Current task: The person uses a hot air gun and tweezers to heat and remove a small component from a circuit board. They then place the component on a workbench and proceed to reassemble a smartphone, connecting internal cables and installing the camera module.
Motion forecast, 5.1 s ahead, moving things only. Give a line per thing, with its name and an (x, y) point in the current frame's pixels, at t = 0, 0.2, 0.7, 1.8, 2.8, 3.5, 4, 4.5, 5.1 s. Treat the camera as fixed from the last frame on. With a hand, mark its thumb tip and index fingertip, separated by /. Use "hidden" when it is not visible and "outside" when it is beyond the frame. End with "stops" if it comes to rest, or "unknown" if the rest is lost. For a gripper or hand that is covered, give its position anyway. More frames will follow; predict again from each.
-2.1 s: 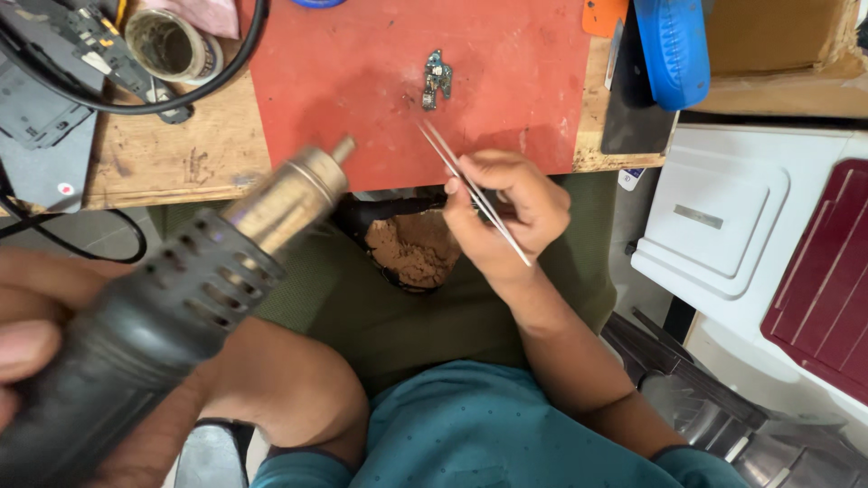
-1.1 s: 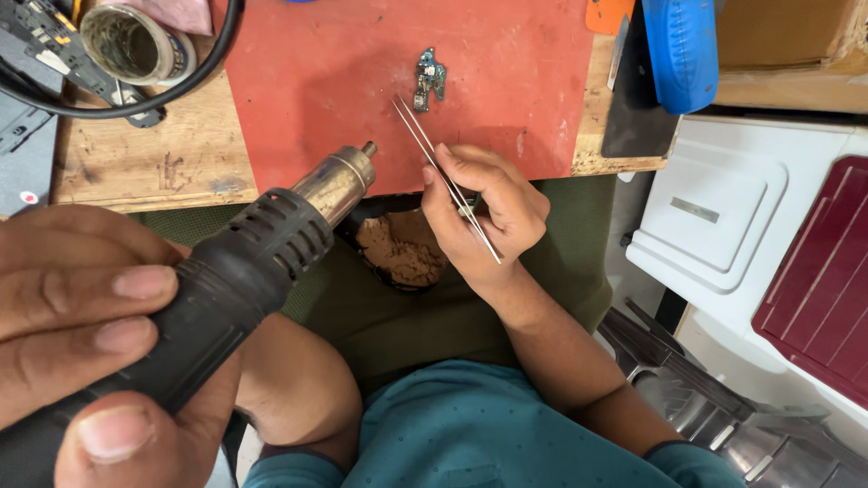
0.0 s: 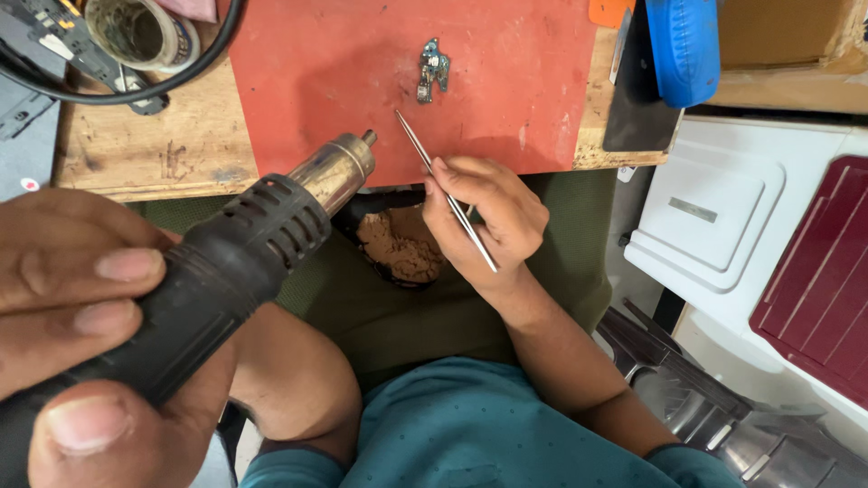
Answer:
black hot air gun: (203, 291) (211, 286) (219, 277) (272, 258) (277, 254) (283, 248) (284, 241) (283, 237) (265, 256)
metal tweezers: (448, 192) (441, 195) (451, 185) (494, 174) (503, 177) (498, 177) (500, 175) (533, 170) (542, 167)
left hand: (205, 354)/(110, 314) (170, 356)/(119, 301) (193, 341)/(152, 284) (277, 263)/(250, 218) (299, 269)/(275, 201) (328, 234)/(302, 184) (326, 231)/(301, 175) (309, 280)/(273, 196) (264, 269)/(223, 209)
right hand: (429, 174)/(442, 169) (424, 180)/(439, 171) (434, 166)/(447, 164) (474, 154)/(485, 150) (481, 153)/(495, 156) (476, 152)/(489, 155) (477, 151)/(490, 154) (514, 138)/(528, 146) (527, 136)/(534, 142)

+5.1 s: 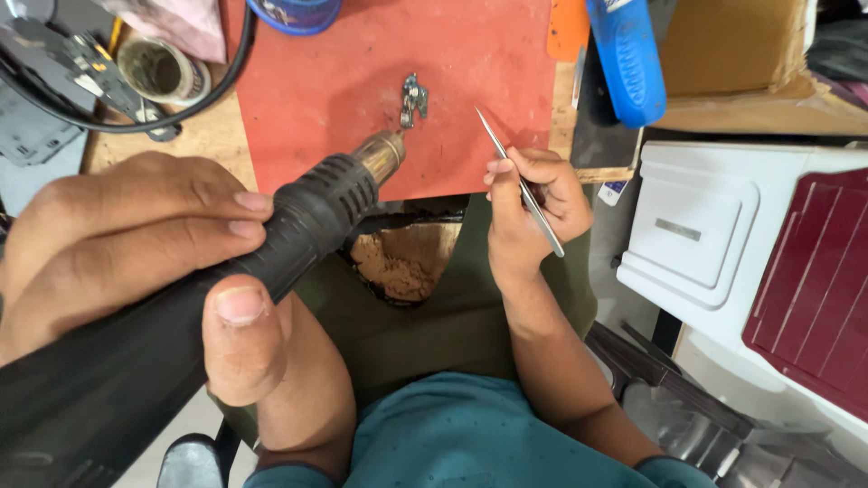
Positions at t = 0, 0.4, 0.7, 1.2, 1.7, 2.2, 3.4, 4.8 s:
black hot air gun: (258, 260) (249, 293) (223, 299) (218, 313) (156, 348) (215, 367) (184, 355) (227, 383)
metal tweezers: (521, 183) (478, 196) (497, 166) (496, 139) (512, 153) (528, 220) (490, 208) (498, 208)
small circuit board: (412, 99) (412, 99) (412, 105) (398, 104) (418, 101) (456, 156) (410, 170) (418, 170)
left hand: (256, 271)/(223, 222) (212, 301)/(190, 241) (204, 318)/(184, 259) (199, 339)/(174, 263) (65, 435)/(82, 355) (130, 430)/(133, 375) (128, 408)/(112, 357) (181, 407)/(180, 363)
right hand: (505, 156)/(511, 160) (460, 178)/(469, 166) (483, 148)/(480, 140) (484, 127)/(473, 120) (513, 148)/(504, 130) (528, 224)/(535, 201) (498, 210)/(489, 189) (502, 211)/(499, 192)

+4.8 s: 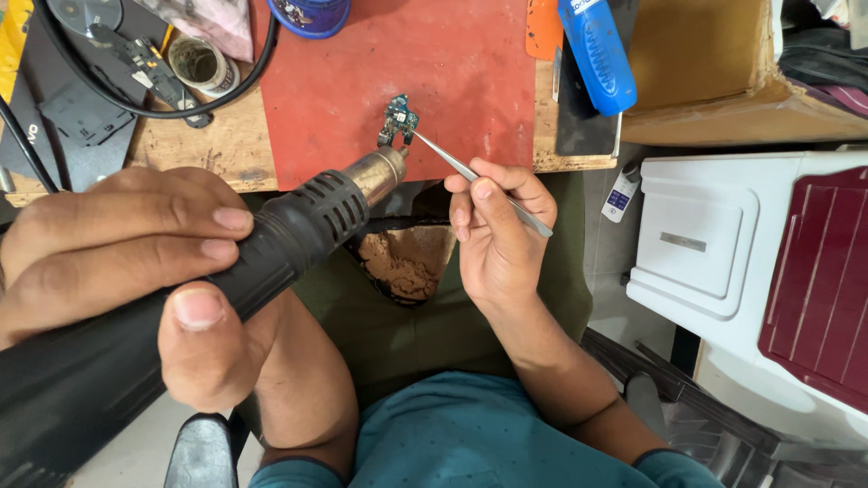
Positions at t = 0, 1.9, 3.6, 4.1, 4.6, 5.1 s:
metal tweezers: (481, 183) (482, 107) hidden hidden hidden outside
small circuit board: (397, 121) (384, 70) hidden hidden (371, 69) (371, 69)
left hand: (192, 285)/(194, 258) outside (202, 189)/(179, 195) (216, 148)/(203, 153) (213, 141)/(207, 149) (223, 144)/(223, 144)
right hand: (485, 186)/(481, 168) (467, 98)/(458, 85) unknown

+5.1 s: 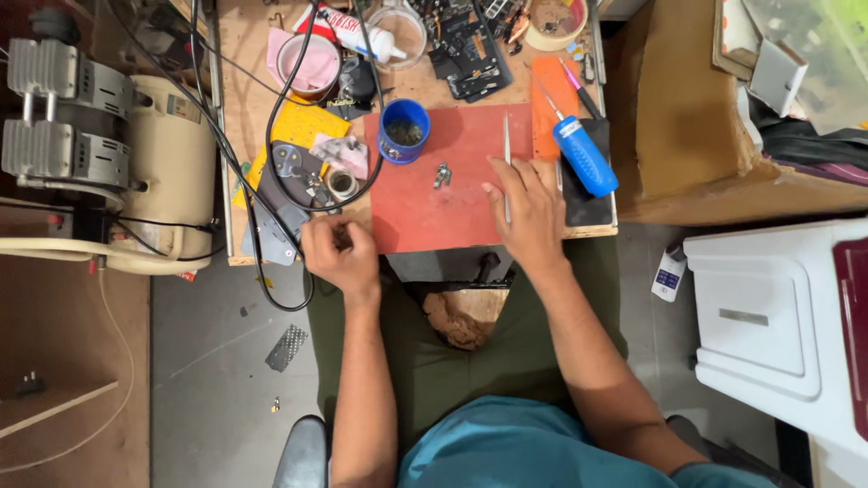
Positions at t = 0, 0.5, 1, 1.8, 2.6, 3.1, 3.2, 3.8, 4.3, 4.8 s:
small circuit board: (442, 176) (442, 176) (442, 176) (442, 176) (420, 167) (420, 168) (420, 167) (420, 167) (427, 173) (429, 190)
pink and black screwdriver: (580, 89) (572, 99) (629, 82) (454, 161) (458, 159) (456, 166) (482, 152) (451, 166) (563, 102) (536, 101)
left hand: (345, 226)/(347, 224) (339, 222)/(333, 221) (331, 228)/(325, 223) (416, 204)/(416, 160) (407, 191)/(405, 176) (405, 186)/(403, 179) (405, 187)/(403, 180) (411, 188)/(408, 174) (425, 190)/(414, 178) (422, 207)/(415, 197)
right hand: (483, 187)/(488, 158) (595, 118)/(601, 106) (611, 101)/(616, 99) (444, 172)/(448, 160) (440, 163)/(445, 152) (439, 167)/(444, 158) (454, 162)/(462, 152) (432, 168)/(436, 160) (544, 126)/(560, 107) (543, 148)/(556, 119)

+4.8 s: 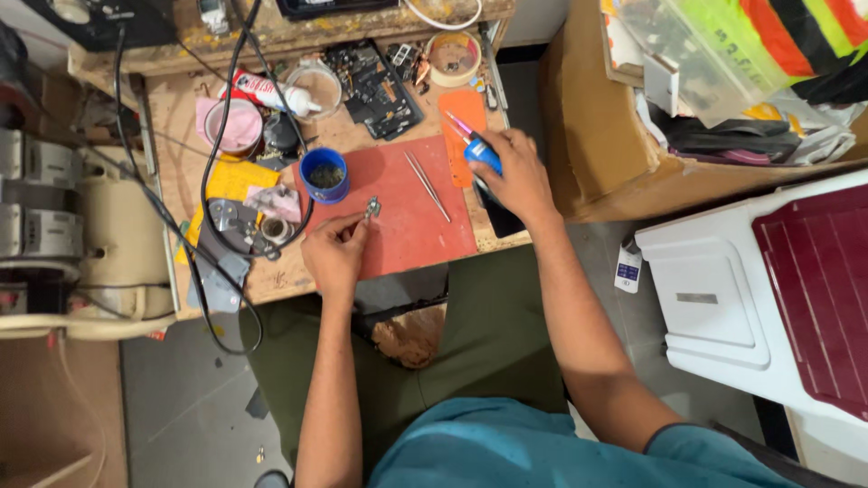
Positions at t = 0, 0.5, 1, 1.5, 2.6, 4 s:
small circuit board: (373, 207) (382, 195) (377, 190) (328, 103) stops
blue plastic cup: (324, 175) (324, 175) (324, 175) (324, 175) (294, 136) (286, 136)
opened smartphone: (376, 95) (392, 73) (388, 79) (388, 79) (374, 56) (354, 197)
left hand: (364, 224)/(357, 215) (383, 210)/(366, 198) (351, 204)/(349, 204) (359, 213)/(343, 206) (314, 150)/(267, 147) (292, 163)/(270, 167)
right hand: (474, 162)/(484, 135) (388, 105)/(414, 56) (395, 189)/(378, 180) (374, 127)/(380, 116) (365, 89)/(404, 37) (395, 227)/(355, 168)

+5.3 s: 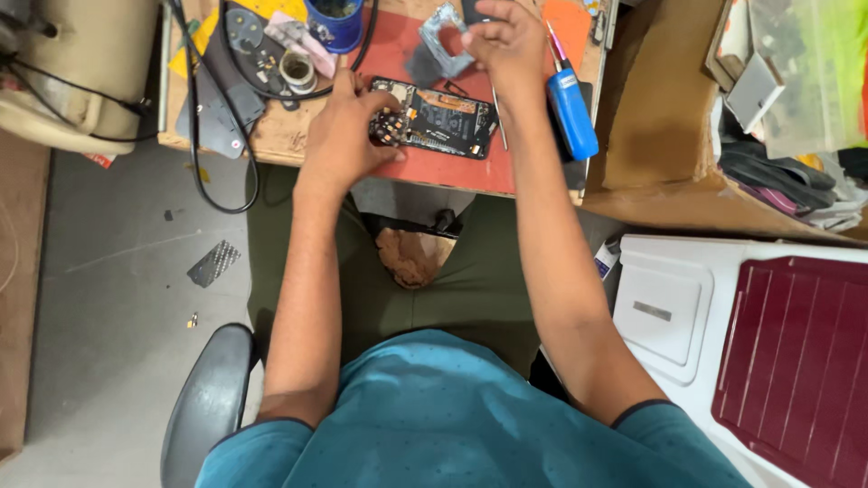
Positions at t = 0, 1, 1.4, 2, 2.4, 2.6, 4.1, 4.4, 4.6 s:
opened smartphone: (431, 119) (430, 100) (433, 99) (439, 97) (446, 102) (450, 103) (437, 99) stops
narrow black plastic cover: hidden (461, 65) (453, 13) outside outside hidden hidden hidden hidden
black speaker module: (481, 133) (481, 133) (481, 133) (481, 133) (481, 133) (491, 130) (492, 40) stops
camera module cover: (389, 126) (387, 115) (372, 97) (390, 67) (403, 44) stops
left hand: (397, 162)/(393, 108) (382, 121)/(380, 75) (381, 85)/(378, 68) (405, 30)/(413, 25) (422, 62)/(423, 49) (438, 77)/(429, 59) (408, 101)/(410, 80) (405, 98)/(405, 87) (403, 104)/(402, 93)
right hand: (465, 42)/(478, 10) (481, 84)/(483, 68) (475, 29)/(473, 13) (471, 58)/(470, 53) (488, 120)/(477, 93) (500, 133)/(488, 109) (425, 115)/(427, 106) (427, 122)/(429, 109) (444, 112)/(442, 90)

